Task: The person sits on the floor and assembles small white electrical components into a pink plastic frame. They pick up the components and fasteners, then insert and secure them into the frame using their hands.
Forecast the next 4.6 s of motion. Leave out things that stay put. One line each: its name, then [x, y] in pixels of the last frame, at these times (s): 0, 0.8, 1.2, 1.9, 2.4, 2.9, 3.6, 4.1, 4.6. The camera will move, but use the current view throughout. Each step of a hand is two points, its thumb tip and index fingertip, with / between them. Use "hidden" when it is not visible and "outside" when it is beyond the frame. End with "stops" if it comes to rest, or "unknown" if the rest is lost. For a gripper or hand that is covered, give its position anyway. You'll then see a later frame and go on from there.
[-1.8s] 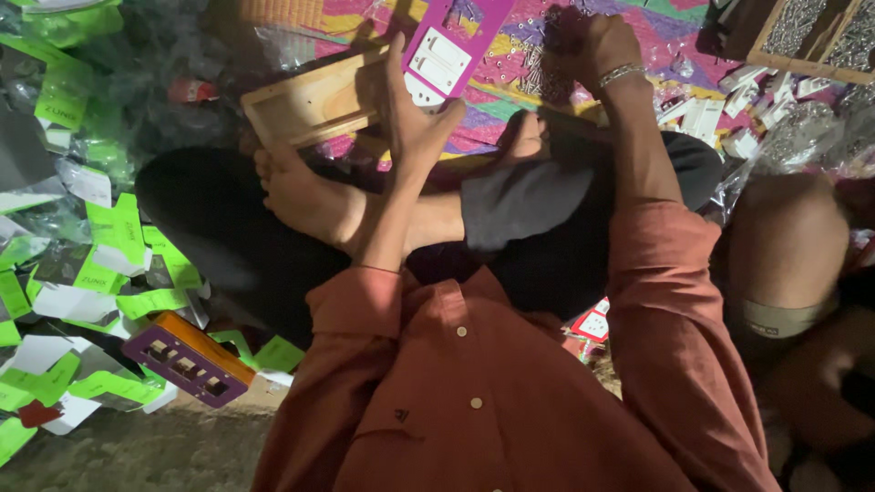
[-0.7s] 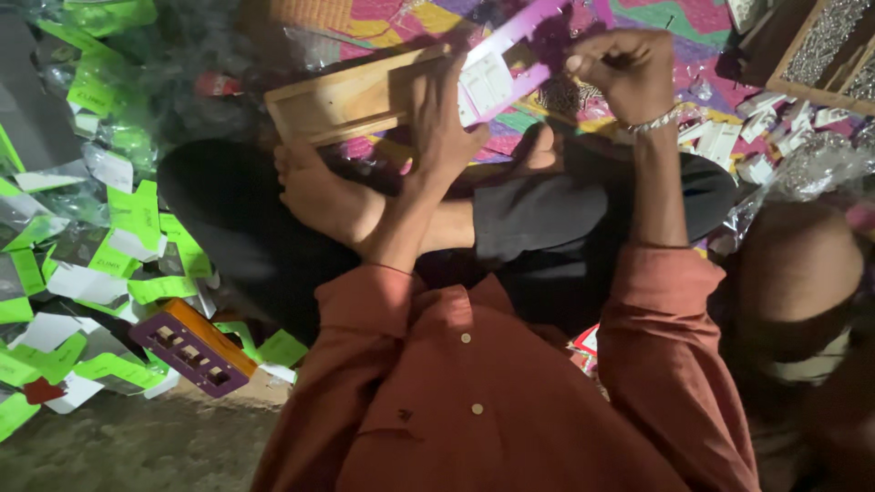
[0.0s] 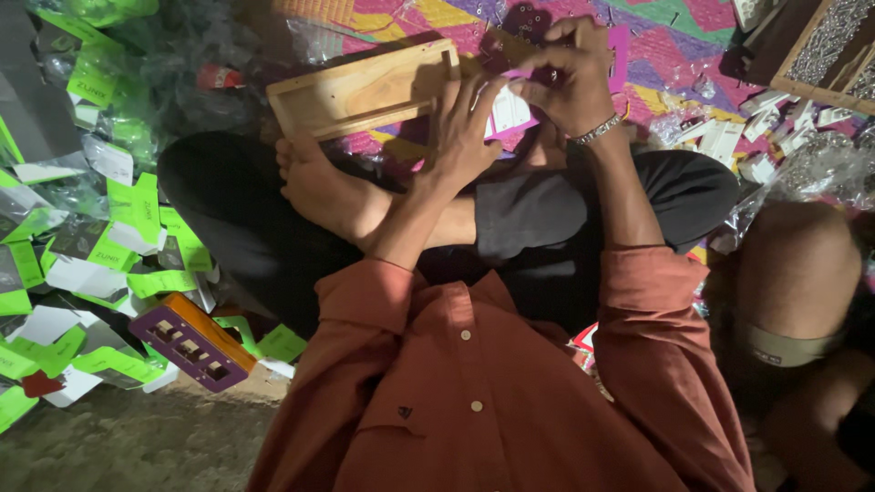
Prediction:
pink plastic switch frame with white components: [547, 87] [546, 107] [544, 119] [547, 116] [475, 43] [437, 53] [545, 53] [549, 59] [499, 49]
left hand: [499, 140]/[507, 71] [491, 137]/[521, 112] [496, 141]/[523, 124] [493, 142]/[523, 118] [473, 106]/[440, 40] [440, 81]/[458, 70] [499, 123]/[489, 79] [501, 126]/[497, 80] [488, 115]/[458, 51]
right hand: [513, 96]/[525, 63] [534, 112]/[543, 86] [540, 122]/[548, 105] [545, 99]/[549, 90] [692, 11]/[698, 10] [555, 55]/[556, 43] [528, 59]/[538, 43] [525, 65]/[532, 38] [520, 67]/[525, 55]

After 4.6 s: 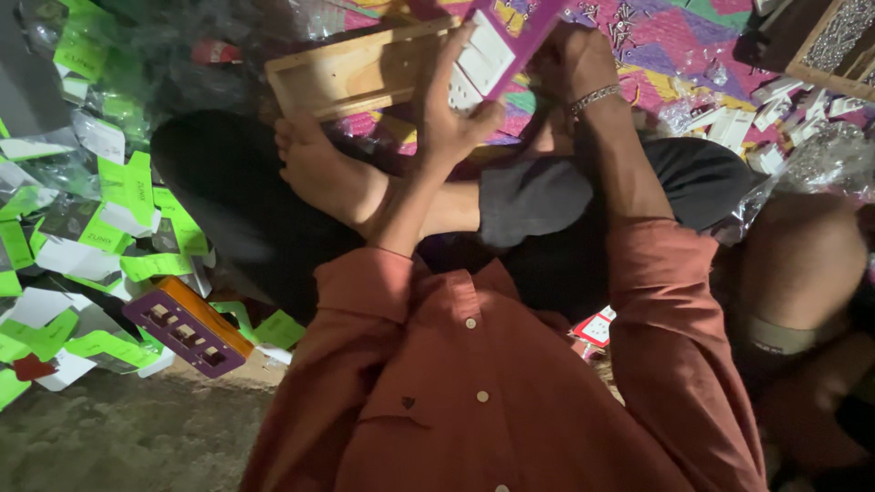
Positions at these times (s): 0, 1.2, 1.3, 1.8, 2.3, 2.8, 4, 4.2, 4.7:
pink plastic switch frame with white components: [509, 25] [494, 40] stops
left hand: [495, 95]/[466, 25] [466, 68]/[512, 74] [464, 67]/[509, 70] [468, 62]/[513, 61] stops

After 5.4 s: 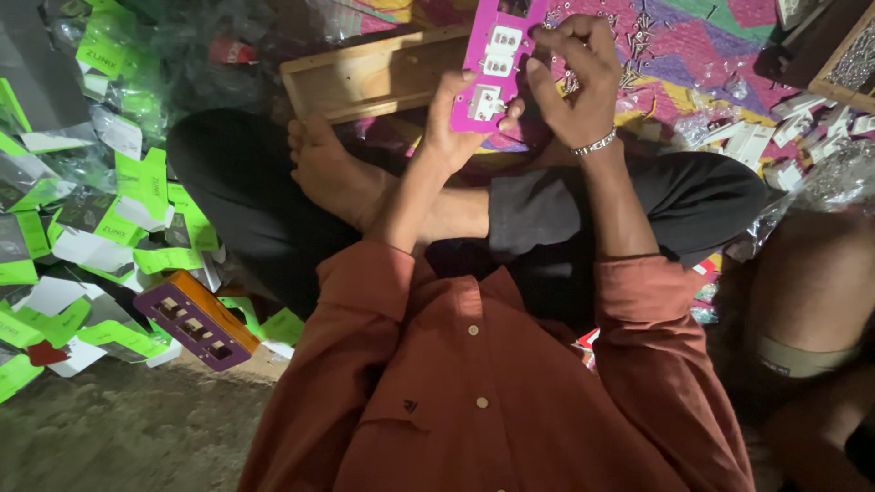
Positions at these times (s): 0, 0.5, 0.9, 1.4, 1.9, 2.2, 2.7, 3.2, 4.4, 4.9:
pink plastic switch frame with white components: [499, 44] [509, 48] [512, 52] [512, 54] [513, 55] [515, 55] [515, 56] [512, 53] [513, 43] [532, 15]
left hand: [468, 64]/[515, 69] [485, 75]/[518, 77] [488, 87]/[516, 93] [483, 84]/[517, 87] [486, 88]/[521, 92] [487, 87]/[521, 94] [488, 87]/[521, 93] [486, 82]/[519, 89] [499, 90]/[514, 52] [507, 91]/[498, 24]
right hand: [535, 63]/[536, 43] [533, 55]/[543, 52] [536, 56]/[543, 52] [535, 56]/[540, 52] [537, 60]/[545, 61] [540, 62]/[547, 59] [543, 61]/[550, 57] [564, 47]/[557, 59] [531, 56]/[535, 49] [526, 61]/[529, 46]

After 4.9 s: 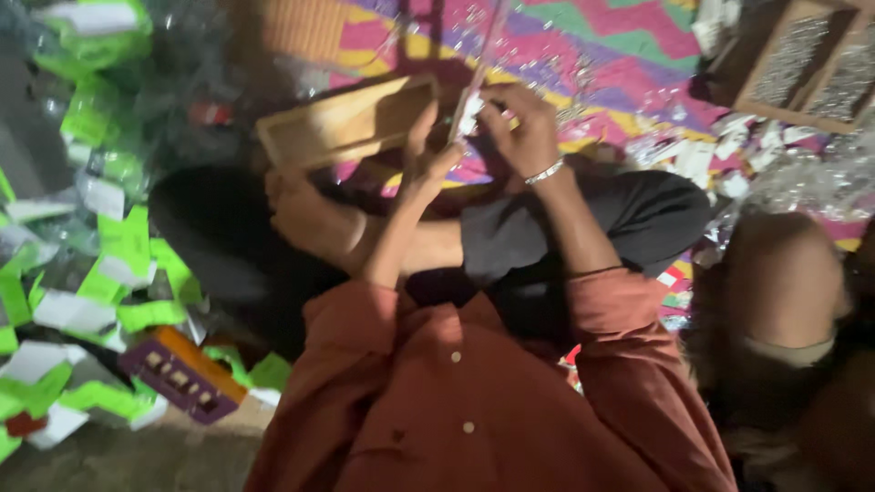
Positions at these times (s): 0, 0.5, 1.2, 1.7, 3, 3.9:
pink plastic switch frame with white components: [483, 66] [489, 43] [469, 78] [488, 80] [527, 78] [521, 68]
left hand: [468, 133]/[454, 75] [464, 133]/[463, 111] [451, 149]/[459, 141] [464, 157]/[458, 84] [480, 173]/[473, 106] [488, 149]/[466, 90]
right hand: [483, 105]/[484, 92] [479, 105]/[480, 94] [469, 113]/[476, 100] [480, 102]/[477, 103] [504, 95]/[496, 108] [520, 84]/[501, 80]

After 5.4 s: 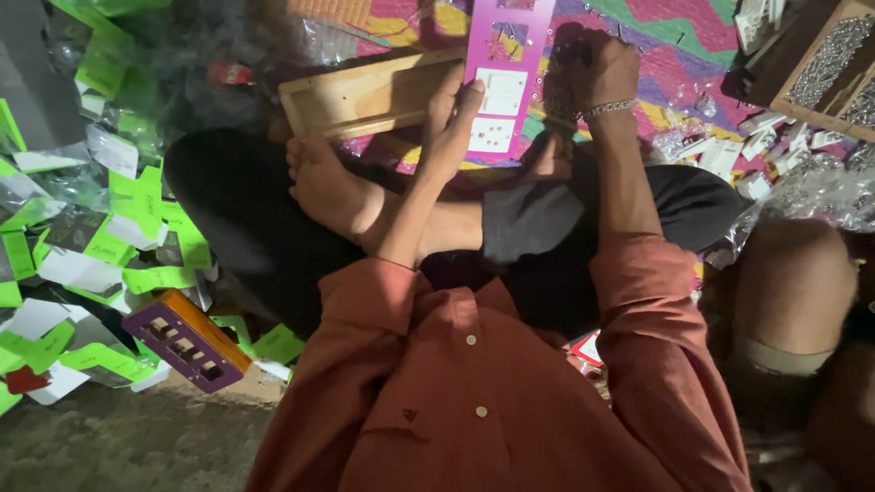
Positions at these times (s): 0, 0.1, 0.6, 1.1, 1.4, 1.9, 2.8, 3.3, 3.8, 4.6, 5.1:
pink plastic switch frame with white components: [506, 52] [504, 53] [495, 59] [502, 62] [506, 63] [492, 65] [464, 69] [476, 67] [487, 60] [487, 62] [482, 24]
left hand: [488, 69]/[499, 46] [486, 70]/[496, 44] [475, 74]/[482, 42] [483, 79]/[488, 44] [487, 79]/[491, 50] [503, 97]/[487, 59] [459, 73]/[475, 76] [470, 81]/[477, 73] [474, 75]/[491, 77] [476, 77]/[492, 83] [470, 72]/[492, 81]
right hand: [568, 38]/[565, 24] [575, 30]/[579, 25] [517, 94]/[519, 88] [511, 93]/[519, 93] [512, 101]/[522, 86] [544, 76]/[534, 78] [509, 56]/[501, 36] [511, 69]/[531, 58] [506, 95]/[511, 87] [495, 94]/[500, 86] [486, 89]/[488, 77]

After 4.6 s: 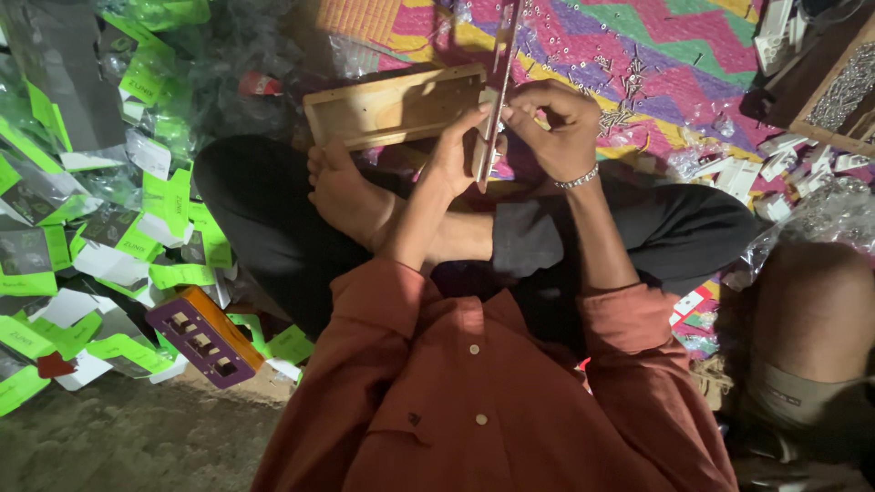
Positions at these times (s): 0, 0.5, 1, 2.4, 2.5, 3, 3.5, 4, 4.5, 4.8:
pink plastic switch frame with white components: [500, 79] [497, 43] [488, 50] [485, 50] [487, 45] [489, 50] [492, 55] stops
left hand: [488, 94]/[505, 100] [483, 89]/[505, 98] [475, 90]/[492, 99] [477, 87]/[494, 87] [479, 89]/[496, 93] [479, 91]/[493, 93] [480, 95]/[494, 99] [479, 97]/[488, 96] [476, 97]/[485, 100] [477, 98]/[479, 105]
right hand: [507, 111]/[511, 103] [498, 106]/[500, 94] [494, 105]/[495, 86] [489, 98]/[488, 84] [489, 103]/[491, 90] [492, 108]/[494, 97] [493, 103]/[496, 99] [503, 90]/[501, 89] stops

